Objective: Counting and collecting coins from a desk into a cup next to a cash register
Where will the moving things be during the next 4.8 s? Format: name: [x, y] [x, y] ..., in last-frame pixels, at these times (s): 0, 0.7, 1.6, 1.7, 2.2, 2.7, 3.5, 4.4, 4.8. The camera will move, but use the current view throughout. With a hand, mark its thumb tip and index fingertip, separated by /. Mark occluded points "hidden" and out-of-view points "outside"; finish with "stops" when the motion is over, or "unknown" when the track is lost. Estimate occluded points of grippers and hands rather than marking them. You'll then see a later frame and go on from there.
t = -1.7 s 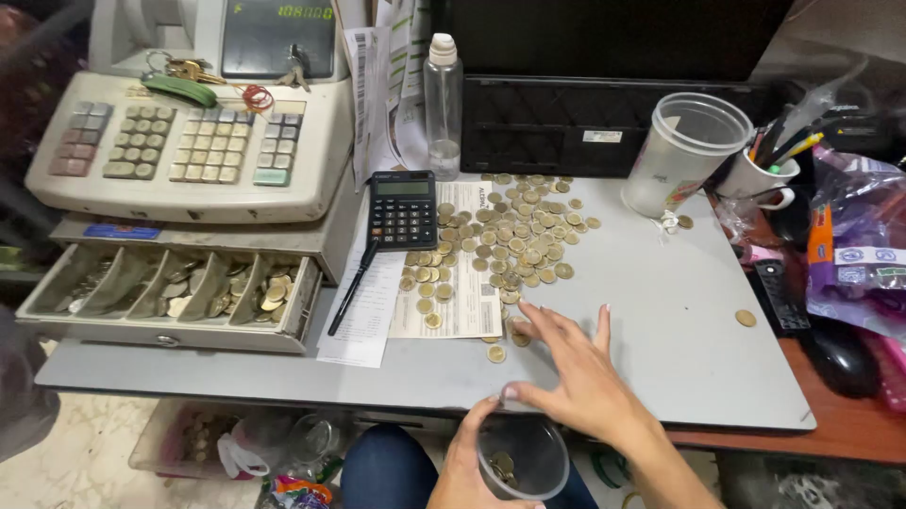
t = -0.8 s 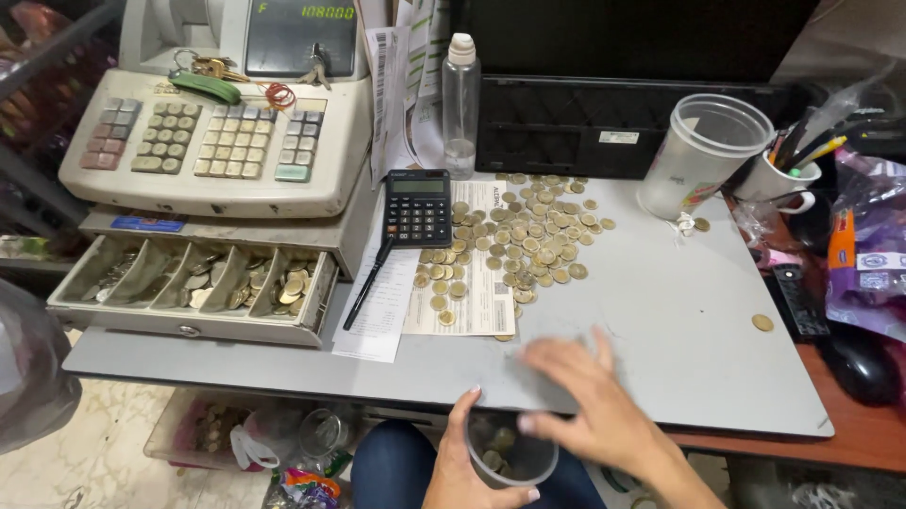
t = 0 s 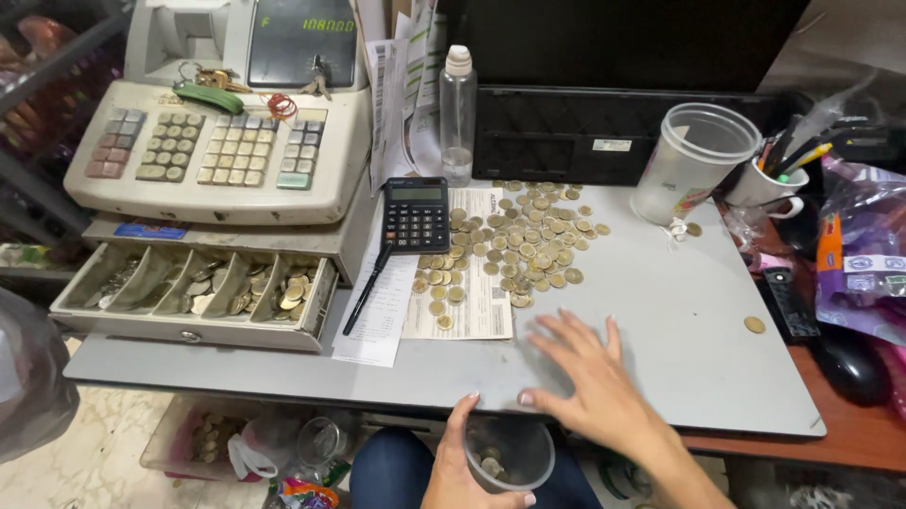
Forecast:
small clear plastic cup: [508, 451] [521, 453] [535, 452] stops
left hand: [528, 497]/[474, 395] [543, 502]/[484, 392] [564, 494]/[504, 394] [560, 500]/[502, 394] [563, 451]/[502, 399] [549, 501]/[498, 403] [555, 508]/[504, 401] [541, 484]/[504, 403] [537, 466]/[504, 406]
right hand: [522, 395]/[524, 332] [553, 385]/[535, 306] [566, 462]/[541, 387] [590, 456]/[538, 402] [576, 441]/[531, 388] [567, 376]/[576, 313] [521, 402]/[528, 317] [540, 377]/[533, 300] [583, 479]/[537, 413]

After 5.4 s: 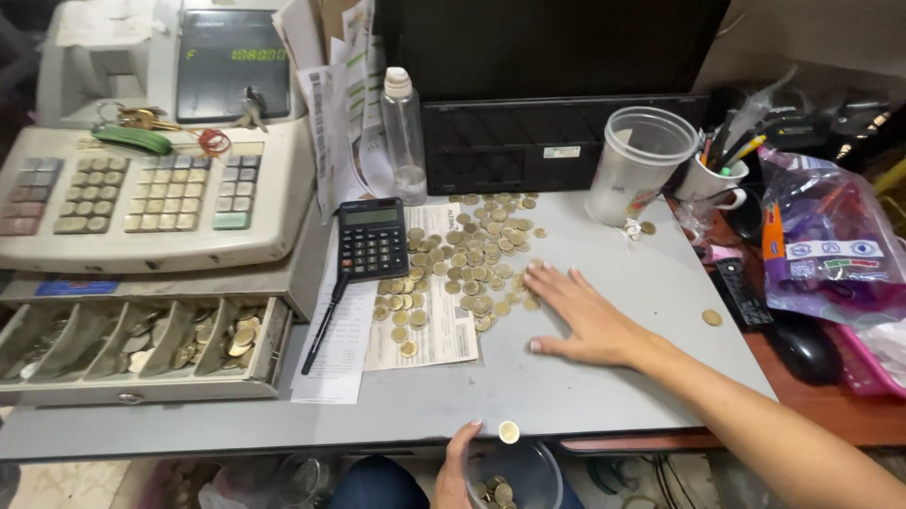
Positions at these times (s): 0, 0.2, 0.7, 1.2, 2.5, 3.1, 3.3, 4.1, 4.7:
small clear plastic cup: [514, 476] [524, 482] [527, 479] [511, 475] [509, 474] [511, 475] [511, 482] [511, 479] [452, 474]
left hand: [511, 488]/[477, 424] [533, 506]/[489, 410] [521, 499]/[500, 433] [502, 483]/[479, 421] [540, 485]/[474, 422] [521, 499]/[476, 423] [521, 507]/[478, 426] [513, 504]/[482, 426] outside/[399, 421]
right hand: [529, 348]/[524, 273] [557, 356]/[548, 283] [548, 436]/[529, 359] [552, 396]/[534, 324] [539, 467]/[489, 396] [545, 504]/[507, 450] [510, 387]/[497, 318] [515, 407]/[506, 333] [416, 436]/[394, 362]

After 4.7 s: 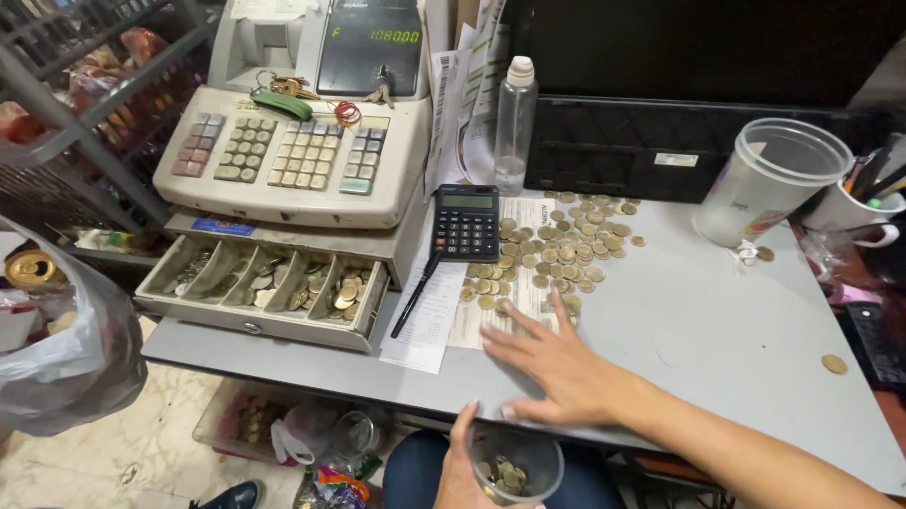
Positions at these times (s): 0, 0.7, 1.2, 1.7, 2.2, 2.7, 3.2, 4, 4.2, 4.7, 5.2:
left hand: [540, 504]/[469, 399] [526, 487]/[474, 405] [527, 500]/[472, 403] [527, 508]/[470, 403] [532, 493]/[466, 400] [527, 504]/[472, 400] [525, 501]/[473, 400] [527, 508]/[471, 402] stops
right hand: [499, 413]/[478, 341] [508, 480]/[481, 427] [493, 391]/[476, 327] [481, 356]/[475, 296] [514, 477]/[481, 435] [500, 397]/[495, 335] [460, 356]/[457, 317] [503, 412]/[488, 348] [524, 401]/[512, 332] [504, 466]/[493, 383] [513, 457]/[511, 370]

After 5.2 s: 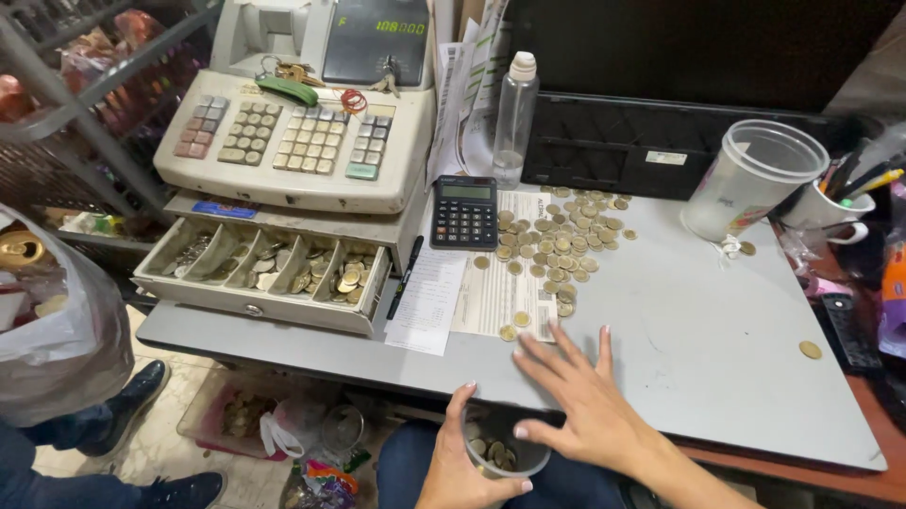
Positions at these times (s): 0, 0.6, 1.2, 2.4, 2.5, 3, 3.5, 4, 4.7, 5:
small clear plastic cup: [505, 441] [501, 440] [506, 442] [531, 457] [542, 459] [569, 460] stops
left hand: [527, 485]/[471, 385] [523, 485]/[472, 384] [526, 487]/[472, 385] [552, 503]/[492, 395] [563, 508]/[498, 394] [587, 508]/[542, 401] outside/[542, 403] outside/[541, 402] outside/[543, 404] [592, 508]/[542, 403]
right hand: [515, 432]/[513, 350] [504, 460]/[488, 391] [472, 332]/[471, 276] [585, 377]/[557, 311] [607, 404]/[575, 333] [597, 456]/[592, 365] [615, 443]/[617, 364] [604, 447]/[602, 374] [632, 475]/[604, 415] [606, 405]/[618, 343]

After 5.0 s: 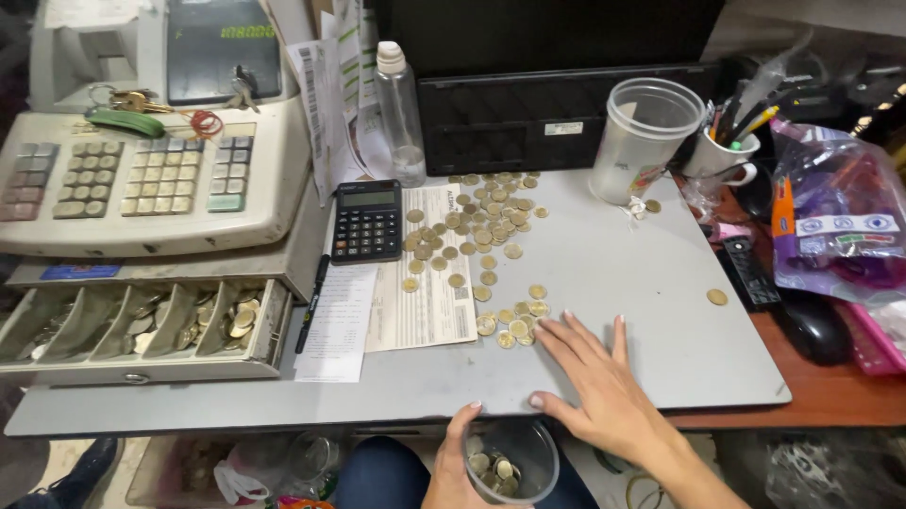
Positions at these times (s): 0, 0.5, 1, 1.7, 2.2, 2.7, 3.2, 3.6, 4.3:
right hand: [532, 396]/[537, 329] [516, 400]/[514, 327] [564, 403]/[556, 371] [502, 421]/[507, 351] [530, 365]/[543, 302] [517, 371]/[522, 300] [487, 424]/[484, 338] [503, 424]/[487, 333] [470, 396]/[476, 339]

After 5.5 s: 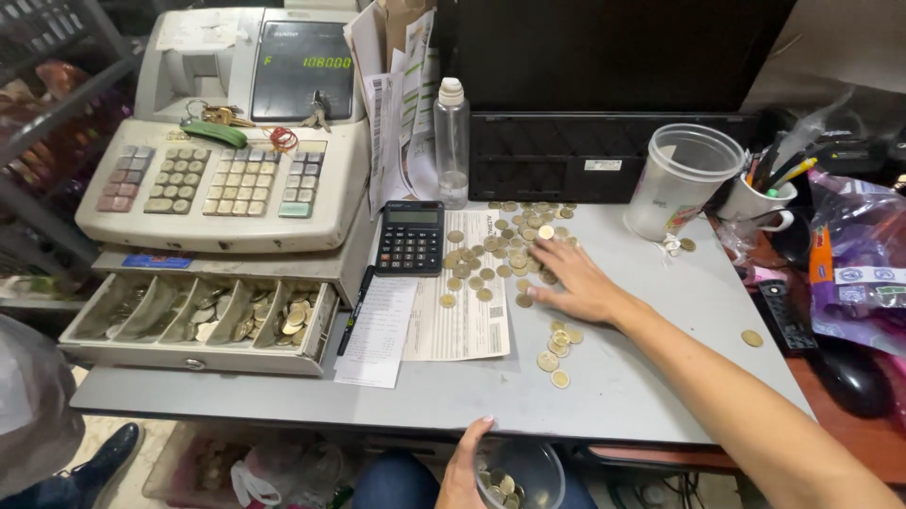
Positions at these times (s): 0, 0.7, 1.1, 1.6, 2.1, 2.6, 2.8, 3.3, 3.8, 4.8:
small clear plastic cup: [518, 475] [539, 476] stops
left hand: [525, 498]/[490, 419] outside/[508, 419] outside/[506, 421] outside/[508, 423] outside/[506, 423] [565, 507]/[508, 425] outside/[509, 426] outside/[509, 423] outside/[506, 426] outside/[514, 424]
right hand: [528, 290]/[529, 245] [584, 447]/[574, 366] [593, 426]/[578, 379] [542, 443]/[548, 380] [525, 451]/[529, 377] [560, 443]/[568, 373] [582, 486]/[546, 429] [579, 484]/[541, 421] [552, 448]/[540, 374] [519, 391]/[513, 330]

